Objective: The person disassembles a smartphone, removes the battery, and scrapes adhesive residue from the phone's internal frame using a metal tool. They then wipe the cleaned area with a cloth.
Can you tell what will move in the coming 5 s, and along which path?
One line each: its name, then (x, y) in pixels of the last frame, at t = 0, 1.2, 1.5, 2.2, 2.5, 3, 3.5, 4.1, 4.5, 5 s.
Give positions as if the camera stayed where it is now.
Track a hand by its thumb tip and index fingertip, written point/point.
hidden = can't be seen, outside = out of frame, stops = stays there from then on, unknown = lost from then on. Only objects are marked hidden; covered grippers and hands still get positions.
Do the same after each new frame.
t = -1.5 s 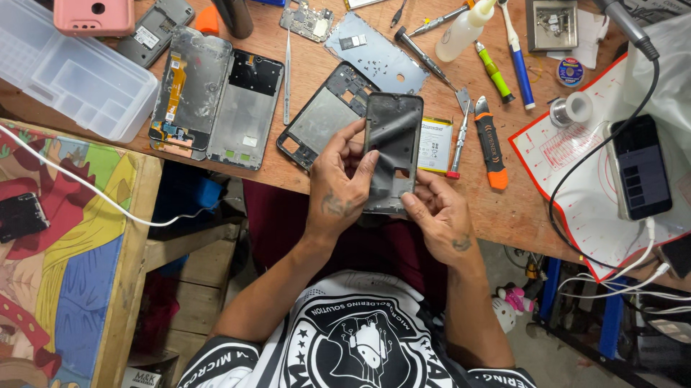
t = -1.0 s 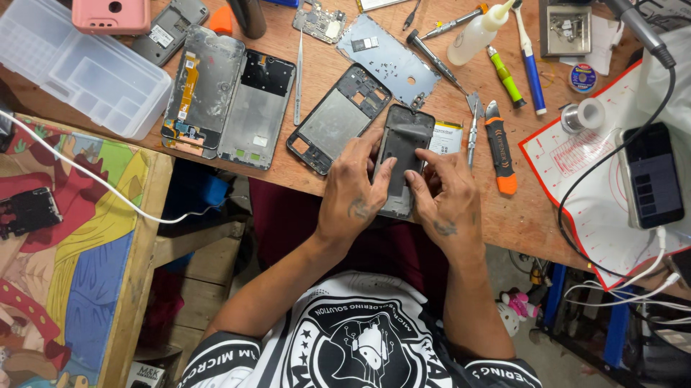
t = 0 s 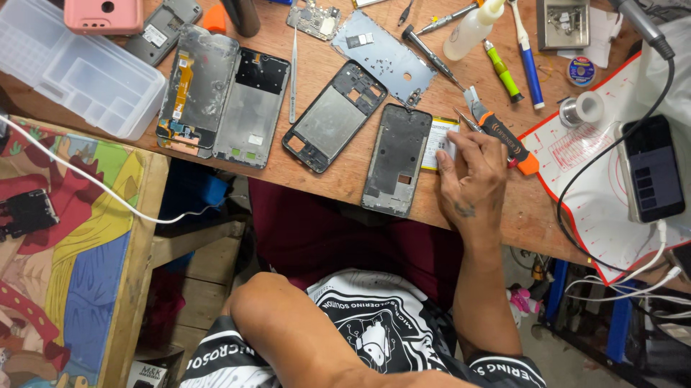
dark phone frame with black film: (396, 161) (396, 161) (396, 161) (397, 158) (391, 159) (383, 163) (380, 172) stops
metal tweezers: (294, 78) hidden hidden (441, 156) (448, 155) (429, 151) (439, 175) (437, 220) (427, 238) (423, 234)
white phone battery with yellow edges: (439, 144) (445, 130) (451, 133) stops
right hand: (441, 154)/(451, 133) (446, 144)/(464, 114) (445, 148)/(460, 127) (438, 170)/(452, 151) (447, 165)/(455, 143) (425, 161)/(435, 137) (443, 177)/(432, 158) (439, 219)/(432, 203) (421, 233)/(428, 231) (420, 233)/(427, 236)

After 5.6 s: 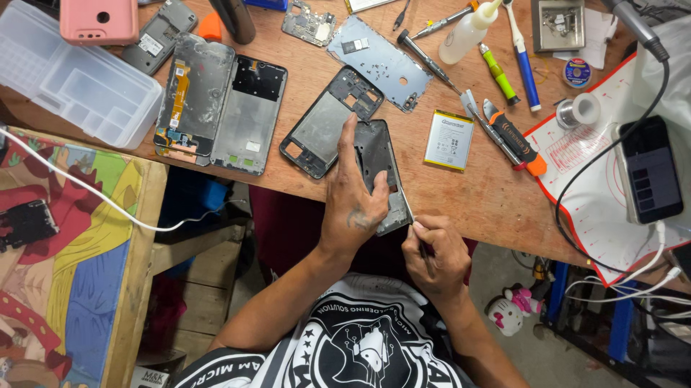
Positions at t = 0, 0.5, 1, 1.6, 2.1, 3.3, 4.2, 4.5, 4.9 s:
metal tweezers: (418, 232) (413, 218) (412, 211) (412, 214) (409, 195) (412, 189) (429, 189) (433, 224) (430, 236)
left hand: (383, 175)/(350, 114) (381, 173)/(348, 111) (381, 173)/(346, 112) (380, 172)/(346, 112) (381, 173)/(346, 111) (383, 174)/(350, 111) (381, 171)/(370, 123) (386, 170)/(374, 138) (387, 171)/(374, 139)
right hand: (413, 228)/(420, 231) (410, 217)/(417, 219) (408, 212)/(414, 211) (408, 210)/(413, 206) (403, 192)/(410, 188) (405, 182)/(411, 178) (424, 184)/(414, 169) (428, 214)/(430, 195) (425, 220)/(421, 211)

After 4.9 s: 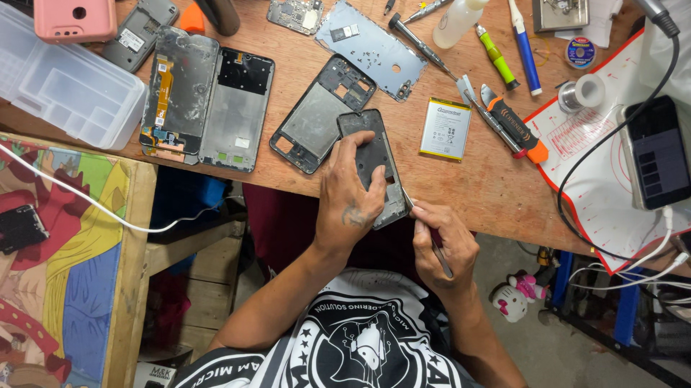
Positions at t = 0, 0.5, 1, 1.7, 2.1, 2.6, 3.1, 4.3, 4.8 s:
metal tweezers: (428, 234) (429, 235) (422, 226) (421, 226) (421, 222) (420, 216) (419, 217) (427, 219) (423, 211)
left hand: (381, 168)/(368, 135) (381, 170)/(362, 125) stops
right hand: (422, 218)/(418, 209) (422, 219)/(418, 210) (417, 209)/(414, 202) (415, 211)/(414, 204) (416, 208)/(413, 201) (414, 201)/(412, 194) (412, 203)/(412, 196) (421, 204)/(416, 196) (416, 197)/(413, 188)

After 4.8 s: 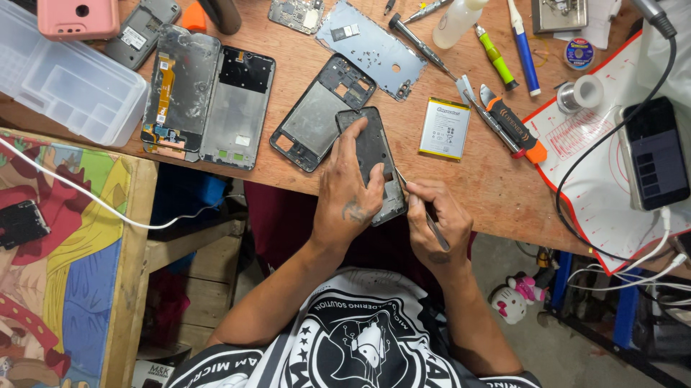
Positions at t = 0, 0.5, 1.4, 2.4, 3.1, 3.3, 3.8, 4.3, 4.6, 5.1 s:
metal tweezers: (422, 209) (417, 199) (418, 203) (423, 207) (424, 207) (420, 205) (421, 205) (418, 196) stops
right hand: (415, 195)/(412, 186) (410, 188)/(409, 178) (412, 191)/(409, 180) (416, 192)/(412, 183) (417, 193)/(414, 184) (414, 191)/(411, 181) (413, 189)/(411, 180) (412, 181)/(410, 172) stops

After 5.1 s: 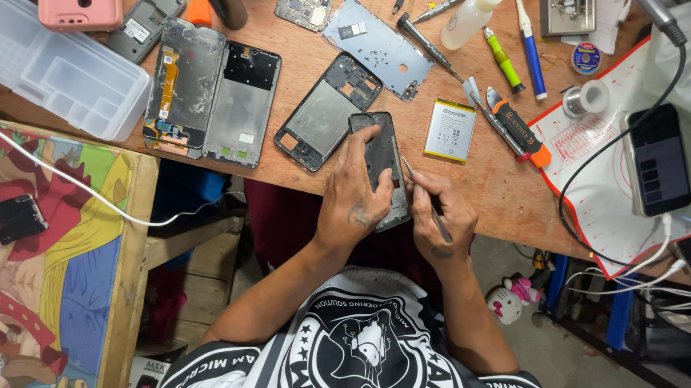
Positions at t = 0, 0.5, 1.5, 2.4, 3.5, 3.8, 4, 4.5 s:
metal tweezers: (426, 199) (422, 197) (415, 182) (417, 175) (418, 182) (420, 192) (418, 185) (424, 183)
right hand: (419, 183)/(416, 172) (417, 183)/(414, 173) (410, 170)/(408, 158) (412, 163)/(411, 151) (413, 170)/(410, 157) (414, 177)/(411, 164) (413, 173)/(410, 161) (416, 171)/(415, 159)

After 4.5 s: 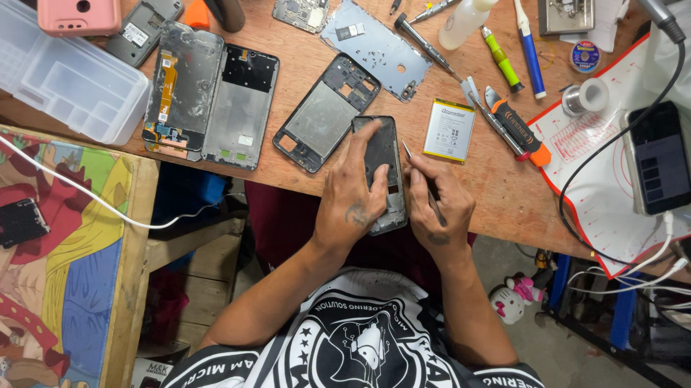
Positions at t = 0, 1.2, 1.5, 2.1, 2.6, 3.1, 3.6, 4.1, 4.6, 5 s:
metal tweezers: (424, 183) (418, 195) (417, 184) (420, 187) (422, 193) (422, 198) (419, 194) (412, 170) (415, 185) (415, 180)
left hand: (383, 167)/(373, 120) (384, 170)/(349, 104) stops
right hand: (417, 172)/(415, 159) (412, 183)/(411, 171) (412, 170)/(410, 159) (415, 174)/(411, 163) (416, 177)/(413, 167) (416, 181)/(413, 171) (412, 178)/(412, 166) (402, 163)/(402, 143) (409, 177)/(408, 160) (407, 170)/(407, 155)

